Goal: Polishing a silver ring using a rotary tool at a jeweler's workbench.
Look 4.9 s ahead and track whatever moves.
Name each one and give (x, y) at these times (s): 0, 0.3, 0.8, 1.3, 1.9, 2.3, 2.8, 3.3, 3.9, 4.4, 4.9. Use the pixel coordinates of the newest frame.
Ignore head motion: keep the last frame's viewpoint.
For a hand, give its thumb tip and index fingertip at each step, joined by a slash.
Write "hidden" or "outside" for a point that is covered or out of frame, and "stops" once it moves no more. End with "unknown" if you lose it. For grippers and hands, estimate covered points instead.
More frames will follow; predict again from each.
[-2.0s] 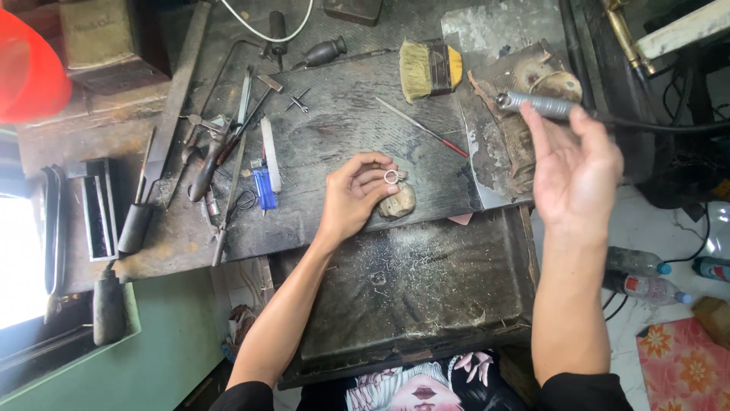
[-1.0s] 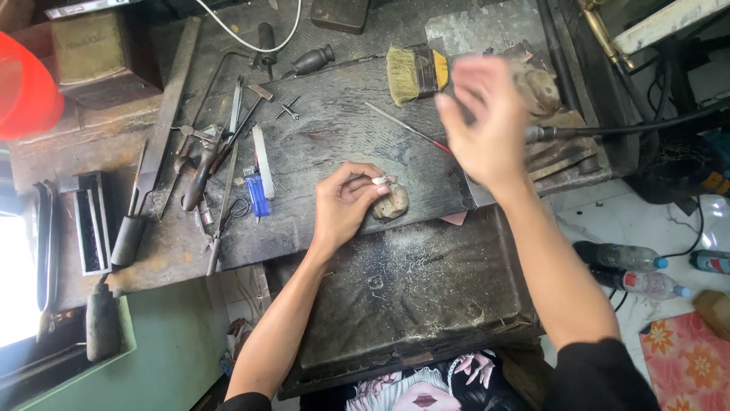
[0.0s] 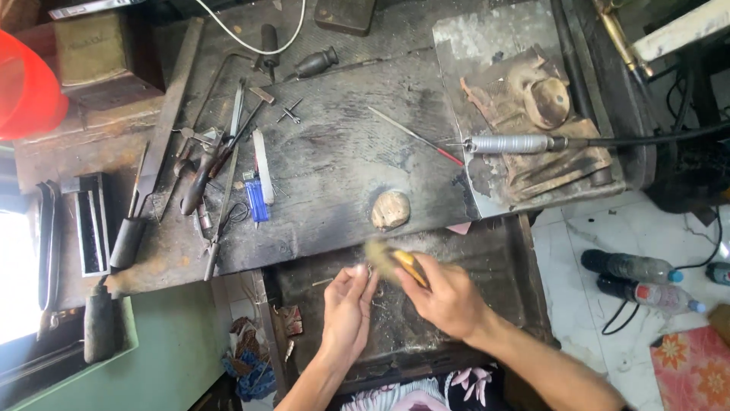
silver ring: (359, 269) (366, 281) (389, 286) (390, 284) (375, 274) (372, 275) (374, 277) (361, 243) (370, 213) (389, 184) (392, 197)
silver rotary tool handpiece: (512, 144) (512, 144) (512, 144) (512, 144) (512, 144) (512, 144) (512, 144) (512, 144) (506, 146) (511, 178) (472, 182)
yellow-handled paintbrush: (395, 263) (405, 264) (372, 155) (436, 188) (443, 223) (403, 281) (445, 153) (404, 77) stops
left hand: (362, 272)/(367, 271) (366, 280)/(374, 282) (394, 295)/(391, 276) (394, 293)/(390, 272) (380, 279)/(369, 281) (371, 274)/(390, 268) (378, 286)/(379, 266) (362, 257)/(357, 238) (372, 221)/(368, 206) (389, 193)/(388, 177) (390, 204)/(389, 196)
right hand: (401, 272)/(407, 255) (407, 270)/(413, 252) (404, 158)/(376, 164) (476, 186)/(451, 204) (474, 240)/(451, 226) (414, 284)/(418, 278) (458, 166)/(464, 146) (457, 94)/(460, 57) (491, 142)/(497, 132) (482, 180)/(526, 183) (454, 189)/(489, 170)

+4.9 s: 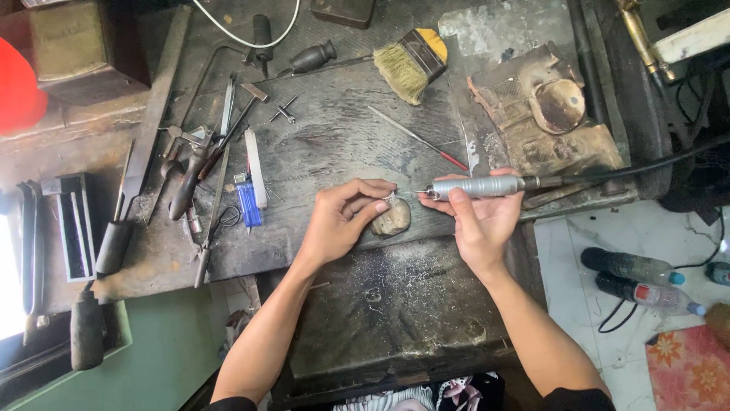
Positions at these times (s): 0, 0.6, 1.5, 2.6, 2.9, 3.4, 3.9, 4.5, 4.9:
silver rotary tool handpiece: (478, 187) (475, 192) (467, 191) (465, 192) (461, 193) stops
left hand: (386, 205)/(385, 196) (377, 199)/(387, 193) (376, 198)/(386, 193) (383, 181)/(400, 183) stops
right hand: (456, 191)/(495, 171) (457, 197)/(491, 177) (456, 195)/(485, 177) (457, 196)/(484, 178) (453, 197)/(481, 178) stops

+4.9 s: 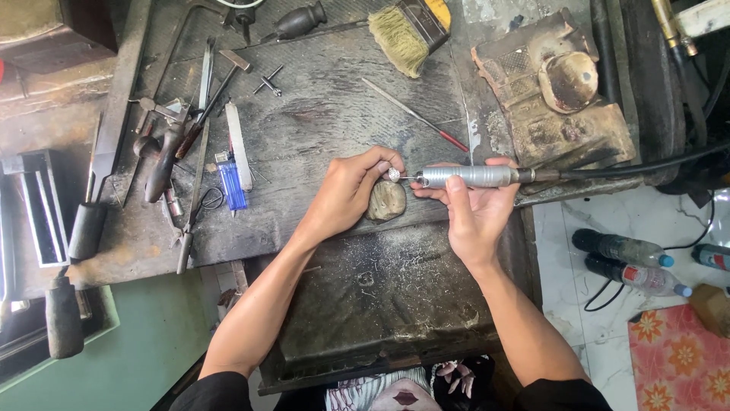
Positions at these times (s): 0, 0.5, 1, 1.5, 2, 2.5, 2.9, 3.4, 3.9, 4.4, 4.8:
left hand: (385, 164)/(402, 168) (386, 165)/(403, 169) (384, 166)/(401, 168) (373, 178)/(382, 171) (377, 183)/(380, 159) (383, 188)/(384, 173) stops
right hand: (453, 180)/(485, 158) (455, 180)/(487, 162) (459, 180)/(489, 162) (459, 180)/(492, 164) (459, 181)/(490, 165) (466, 184)/(493, 167) (449, 183)/(488, 168) (442, 184)/(484, 170) (441, 186)/(482, 174) (444, 186)/(486, 175) (437, 186)/(484, 179)

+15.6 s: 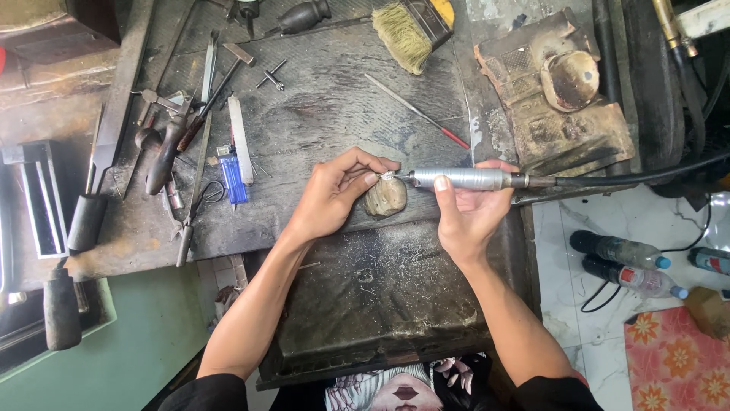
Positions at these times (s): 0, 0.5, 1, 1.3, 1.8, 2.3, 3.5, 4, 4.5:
right hand: (441, 181)/(486, 168) (445, 180)/(491, 169) (440, 179)/(483, 169) (441, 179)/(480, 167) (441, 178)/(481, 166) (458, 176)/(491, 160) (442, 171)/(482, 153) (434, 172)/(477, 156) (435, 173)/(476, 157)

